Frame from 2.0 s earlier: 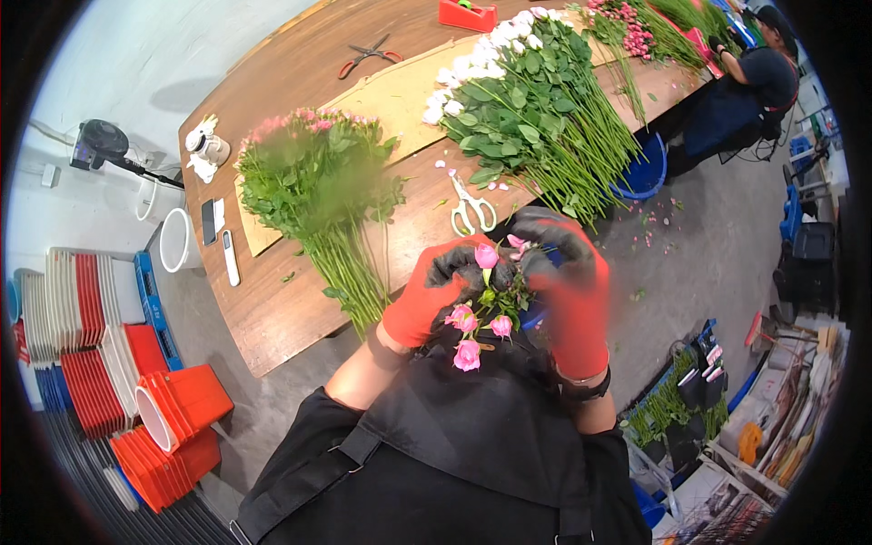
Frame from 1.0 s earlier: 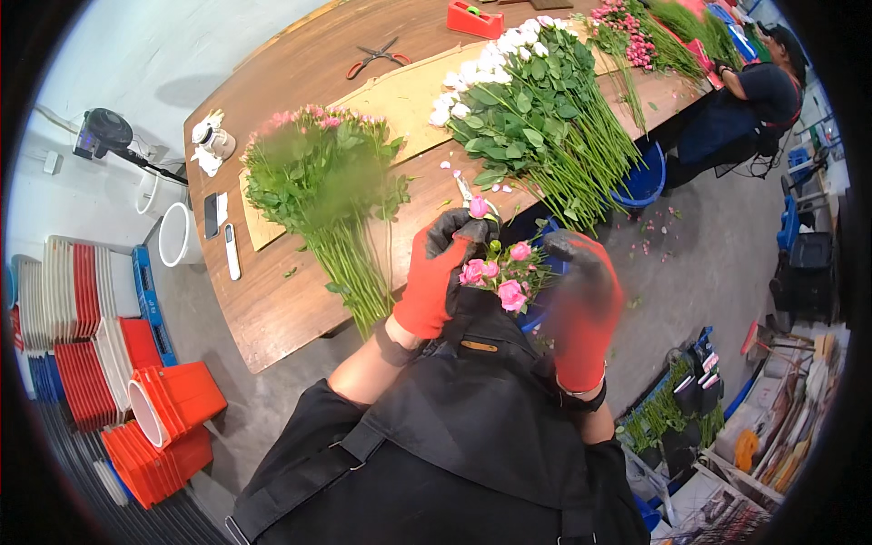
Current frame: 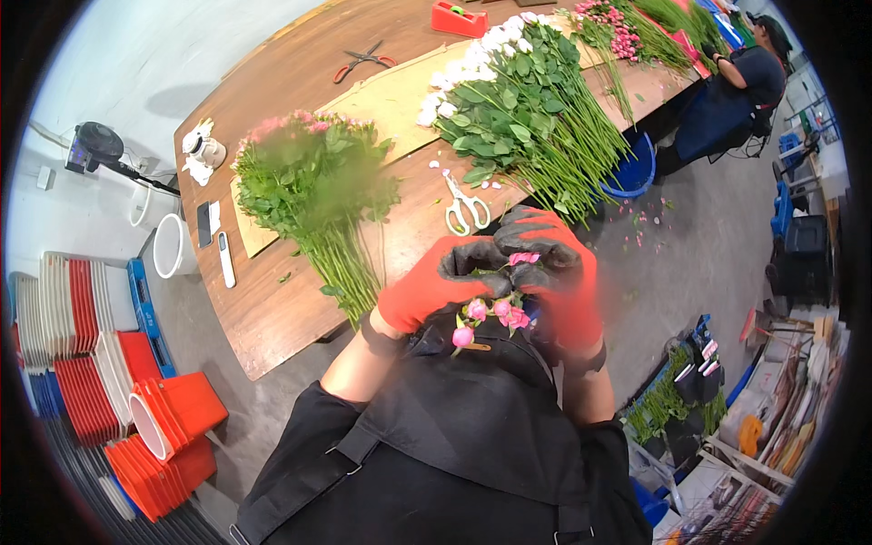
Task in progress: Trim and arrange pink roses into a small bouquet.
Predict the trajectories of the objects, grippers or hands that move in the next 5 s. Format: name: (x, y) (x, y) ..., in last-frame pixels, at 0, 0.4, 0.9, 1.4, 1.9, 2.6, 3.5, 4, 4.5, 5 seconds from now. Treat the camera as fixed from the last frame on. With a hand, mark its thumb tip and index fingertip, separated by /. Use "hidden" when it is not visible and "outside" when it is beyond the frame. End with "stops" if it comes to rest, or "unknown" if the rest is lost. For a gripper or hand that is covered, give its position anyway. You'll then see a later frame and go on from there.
pink spray rose stem: (496, 293) (503, 292) (517, 293) (510, 293) (511, 284) (495, 304) (465, 293) (483, 290) (475, 241) (490, 228)
left hand: (498, 282)/(514, 264) (493, 273)/(498, 244) (499, 277)/(500, 253) (494, 274)/(502, 251) (497, 264)/(504, 244) (491, 274)/(507, 258) (443, 275)/(472, 248) (488, 256)/(499, 266) (461, 202)/(473, 204) (483, 217)/(488, 194)
right hand: (503, 282)/(513, 236) (512, 278)/(534, 238) (526, 271)/(536, 246) (520, 270)/(535, 236) (549, 247)/(554, 218) (524, 279)/(523, 254) (493, 287)/(496, 238) (502, 268)/(512, 234) (536, 270)/(560, 232) (505, 255)/(519, 223)

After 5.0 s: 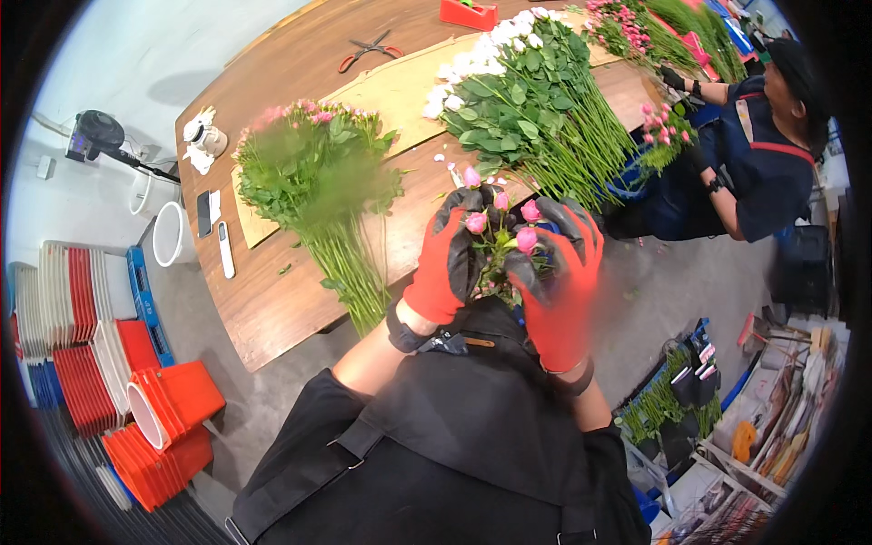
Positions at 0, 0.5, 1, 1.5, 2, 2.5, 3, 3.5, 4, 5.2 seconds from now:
pink spray rose stem: (499, 229) (499, 244) (490, 299) (511, 309) (512, 307) (516, 313) (515, 316) (507, 310) (522, 308) (529, 300)
left hand: (492, 217)/(497, 194) (484, 241)/(496, 196) (503, 265)/(515, 256) (504, 278)/(505, 250) (506, 273)/(512, 258) (507, 289)/(511, 265) (503, 289)/(519, 268) (504, 284)/(524, 269) (505, 273)/(521, 255) (514, 276)/(522, 243)
right hand: (513, 257)/(529, 226) (518, 278)/(535, 248) (546, 302)/(560, 263) (513, 288)/(530, 253) (550, 264)/(565, 226) (521, 293)/(538, 261) (526, 286)/(528, 256) (558, 259)/(564, 234) (550, 260)/(555, 231) (526, 270)/(542, 242)

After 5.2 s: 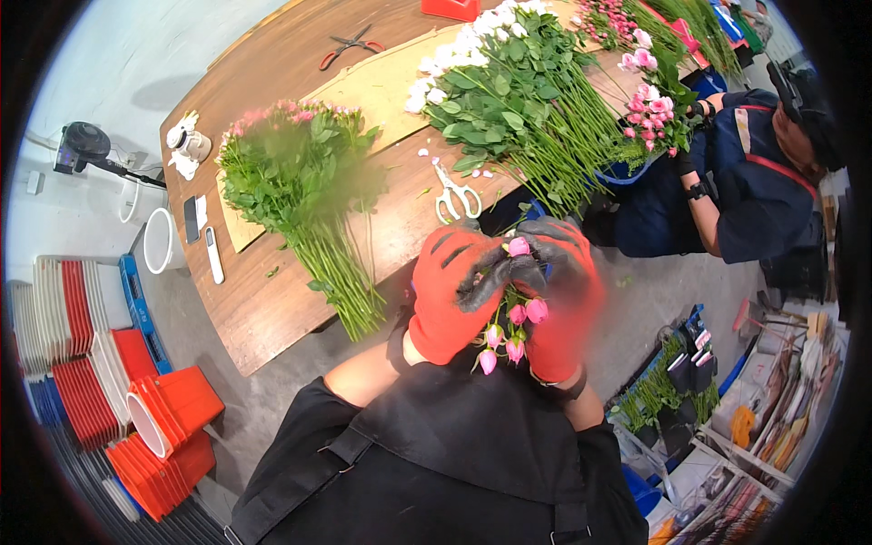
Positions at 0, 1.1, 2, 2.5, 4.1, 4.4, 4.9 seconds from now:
pink spray rose stem: (512, 300) (495, 284) (496, 237) (469, 218) (424, 176) (424, 204) (443, 214)
left hand: (497, 274)/(503, 241) (477, 246)/(487, 231) (465, 252)/(444, 194) (451, 236)/(445, 201) (399, 196)/(393, 162) (425, 203)/(429, 189) (452, 225)/(455, 209)
right hand: (509, 269)/(524, 239) (525, 260)/(529, 226) (519, 226)/(525, 193) (502, 203)/(506, 177) (479, 273)/(463, 256) (493, 254)/(492, 217) (467, 233)/(489, 192)

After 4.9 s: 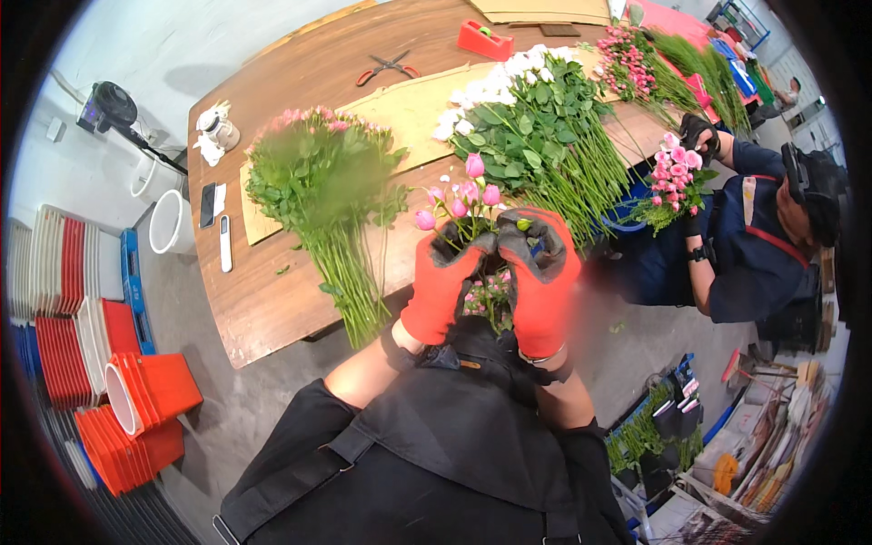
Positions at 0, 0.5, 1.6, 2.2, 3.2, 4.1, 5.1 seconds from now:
pink spray rose stem: (470, 232) (399, 225) (423, 173) (430, 167) stops
pink spray rose stem: (391, 204) hidden (390, 191) (463, 132) (402, 199) (514, 246) (468, 214)
left hand: (481, 240)/(485, 227) (385, 196)/(388, 183) (398, 247)/(395, 244) (428, 226)/(423, 206) (382, 172)/(396, 165) (505, 267)/(497, 245) (464, 223)/(461, 211)
right hand: (495, 248)/(518, 214) (511, 323)/(521, 288) (443, 262)/(449, 246) (476, 209)/(472, 205) (493, 317)/(500, 288) (522, 275)/(534, 237) (539, 286)/(559, 276)

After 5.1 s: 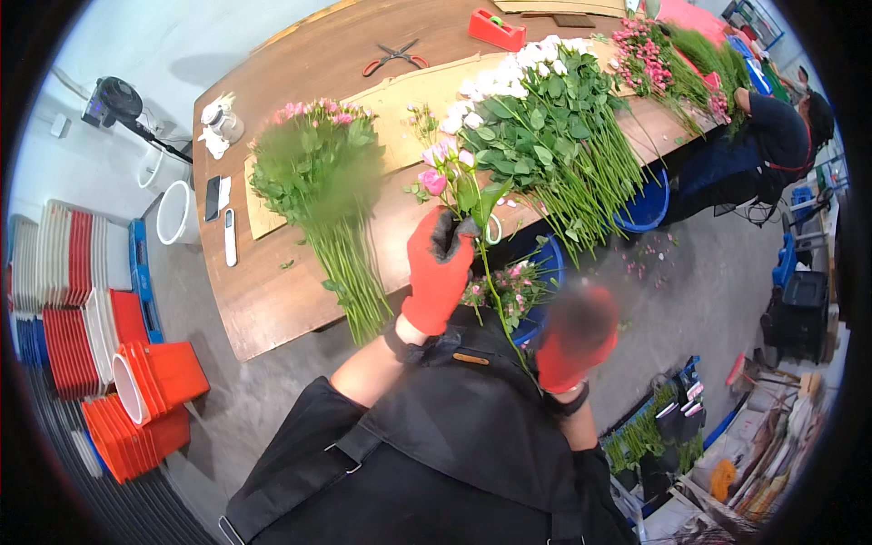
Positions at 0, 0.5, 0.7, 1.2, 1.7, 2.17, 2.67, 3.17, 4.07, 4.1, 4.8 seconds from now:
pink spray rose stem: (473, 218) (514, 265) (523, 271) (521, 283) (518, 280) (506, 246) (462, 211) (412, 179) (438, 159) stops
pink spray rose stem: hidden hidden hidden hidden hidden hidden hidden hidden (299, 198) (299, 198) (362, 126)
left hand: (467, 228)/(464, 215) (489, 282)/(499, 248) (493, 301)/(502, 264) (495, 309)/(504, 274) (490, 308)/(495, 270) (480, 271)/(483, 245) (436, 219)/(440, 219) (377, 185)/(384, 175) (323, 244)/(314, 246) (323, 242)/(313, 244) (387, 243)/(378, 234)
right hand: (545, 298)/(567, 288) (557, 285)/(556, 248) (545, 290)/(541, 260) (530, 296)/(534, 266) (533, 294)/(526, 266) (522, 277)/(515, 247) (465, 311)/(461, 277) (497, 310)/(490, 293) (442, 275)/(440, 268) (440, 275)/(438, 268) (382, 205)/(384, 174)

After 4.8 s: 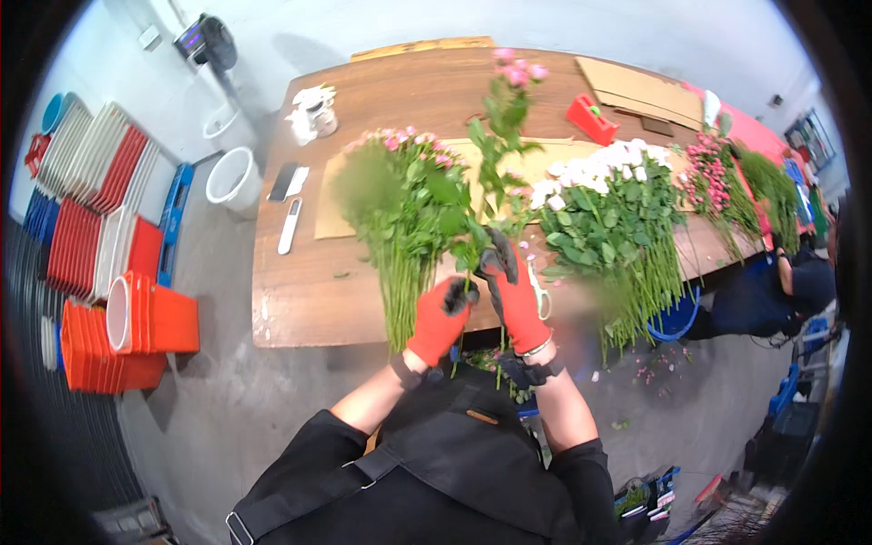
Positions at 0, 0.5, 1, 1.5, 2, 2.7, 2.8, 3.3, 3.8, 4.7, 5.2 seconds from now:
pink spray rose stem: (488, 184) (552, 280) (571, 339) (526, 267) (588, 323) (597, 323) (596, 324) (585, 317) (571, 320) (579, 330) (599, 356)
left hand: (473, 295)/(467, 283) (523, 277)/(531, 254) (566, 335)/(575, 318) (533, 263)/(533, 251) (562, 336)/(578, 312) (574, 346)/(581, 325) (572, 345)/(579, 325) (573, 332)/(574, 317) (559, 336)/(570, 310) (559, 344)/(568, 329) (564, 376)/(583, 351)
right hand: (487, 262)/(494, 234) (539, 357)/(557, 334) (571, 365)/(586, 328) (541, 401)/(559, 375) (600, 364)/(618, 341) (593, 350)/(602, 323) (593, 356)/(599, 334) (623, 390)/(633, 378) (569, 394)/(590, 362) (565, 388)/(579, 367) (582, 379)/(609, 356)

